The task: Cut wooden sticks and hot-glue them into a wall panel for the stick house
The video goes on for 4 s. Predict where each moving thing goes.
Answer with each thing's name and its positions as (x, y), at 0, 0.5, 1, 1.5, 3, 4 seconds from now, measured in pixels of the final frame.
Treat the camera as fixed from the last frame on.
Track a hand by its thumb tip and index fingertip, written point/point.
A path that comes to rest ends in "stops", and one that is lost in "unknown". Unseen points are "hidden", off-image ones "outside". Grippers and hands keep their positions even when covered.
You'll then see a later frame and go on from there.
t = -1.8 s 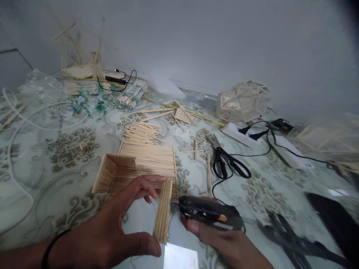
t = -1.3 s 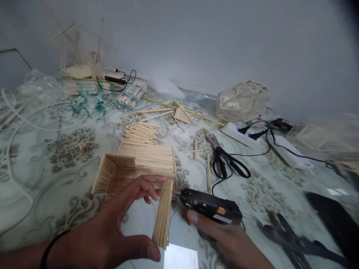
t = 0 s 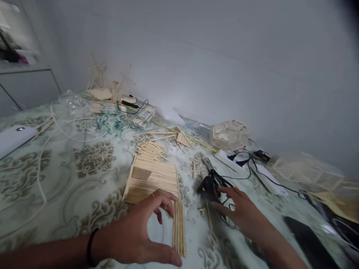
narrow wooden stick panel: (179, 228) (180, 238) (177, 234) (175, 220) (181, 227) (179, 222)
single wooden stick: hidden hidden (194, 184) (195, 223) (188, 229) hidden
left hand: outside/(173, 218) outside/(174, 231) outside/(178, 225) (167, 244)/(177, 212) (174, 257)/(182, 215) (172, 250)/(180, 209)
right hand: (215, 196)/(216, 191) (161, 156)/(162, 150) (197, 176)/(196, 180) (193, 205)/(197, 200) (183, 210)/(190, 205) (180, 261)/(191, 191)

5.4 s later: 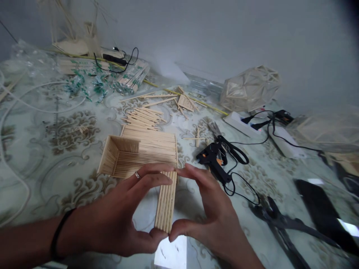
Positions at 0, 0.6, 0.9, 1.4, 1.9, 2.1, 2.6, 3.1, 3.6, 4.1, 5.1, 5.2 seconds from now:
narrow wooden stick panel: (166, 202) (165, 202) (164, 200) (167, 213) (169, 222) (170, 222) (167, 220) (163, 219) (166, 211) (162, 219) (158, 220) (158, 220)
left hand: (159, 224)/(173, 186) (158, 224)/(174, 188) (154, 221)/(173, 188) (150, 231)/(177, 204) (146, 239)/(179, 210) (147, 240)/(182, 212) (147, 241)/(180, 212) (150, 244)/(173, 190) (155, 232)/(175, 182) (154, 246)/(175, 203) (150, 230)/(176, 207) (152, 229)/(176, 207)
right hand: (162, 228)/(184, 164) (160, 231)/(185, 163) (161, 235)/(184, 163) (198, 179)/(199, 184) (191, 184)/(196, 190) (188, 190)/(192, 197) (204, 194)/(201, 202) (192, 178)/(191, 185) (196, 178)/(198, 192) (192, 187)/(185, 186) (161, 237)/(166, 204) (161, 235)/(166, 204)

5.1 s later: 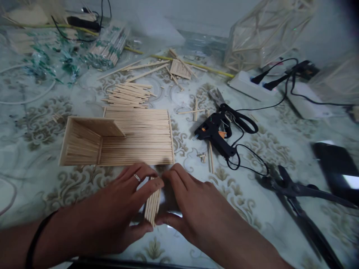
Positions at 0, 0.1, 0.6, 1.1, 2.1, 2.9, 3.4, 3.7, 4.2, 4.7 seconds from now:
narrow wooden stick panel: (153, 203) (153, 203) (153, 204) (152, 204) (150, 203) (147, 180) (150, 175) (152, 178) (146, 178) (154, 191)
left hand: (145, 214)/(168, 190) (146, 213)/(168, 190) (147, 212)/(167, 188) (146, 214)/(170, 188) (136, 213)/(160, 192) (143, 196)/(153, 161) (147, 193)/(148, 156) (144, 195)/(149, 159) (124, 173)/(151, 170) (147, 212)/(156, 163)
right hand: (158, 217)/(162, 186) (158, 216)/(162, 186) (161, 206)/(165, 189) (164, 196)/(166, 188) (168, 185)/(161, 183) (156, 216)/(157, 214) (159, 230)/(157, 238) (159, 228)/(156, 237) (169, 197)/(172, 209) (151, 248)/(158, 151)

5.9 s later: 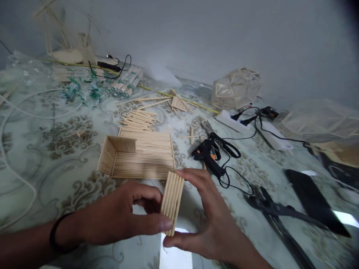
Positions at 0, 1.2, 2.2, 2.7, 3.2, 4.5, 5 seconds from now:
narrow wooden stick panel: (172, 203) (172, 205) (167, 210) (165, 209) (167, 209) (151, 187) (157, 206)
left hand: (174, 224)/(171, 229) (160, 220)/(138, 224) (167, 223)/(149, 230) (165, 214)/(141, 227) unknown
right hand: (159, 247)/(175, 172) (174, 197)/(174, 204) (164, 203)/(161, 213) (164, 208)/(162, 216) (159, 224)/(166, 214) (168, 194)/(168, 209) (179, 193)/(179, 209)

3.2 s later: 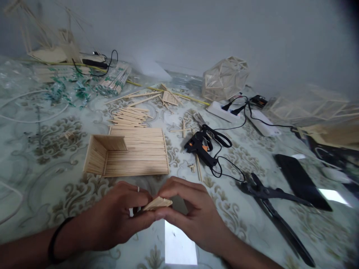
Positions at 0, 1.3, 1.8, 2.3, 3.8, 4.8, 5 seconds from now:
narrow wooden stick panel: (158, 203) (141, 183) (148, 201) hidden (153, 197) (152, 194) (153, 193)
right hand: (149, 218)/(157, 208) (158, 189)/(160, 203) (167, 187)/(169, 202) (197, 178)/(194, 189) (177, 175)/(176, 174) (183, 167)/(180, 157) (178, 170)/(176, 171)

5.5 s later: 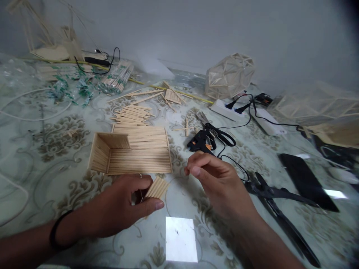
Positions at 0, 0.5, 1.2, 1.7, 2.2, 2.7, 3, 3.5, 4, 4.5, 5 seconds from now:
right hand: (187, 167)/(191, 172) (184, 167)/(183, 161) (204, 149)/(189, 164) (204, 152)/(206, 136) (215, 150)/(214, 148) (213, 160)/(220, 148) (212, 158)/(203, 140) (210, 152)/(208, 147) (199, 154)/(200, 146) (197, 157)/(196, 139) (188, 167)/(194, 148)

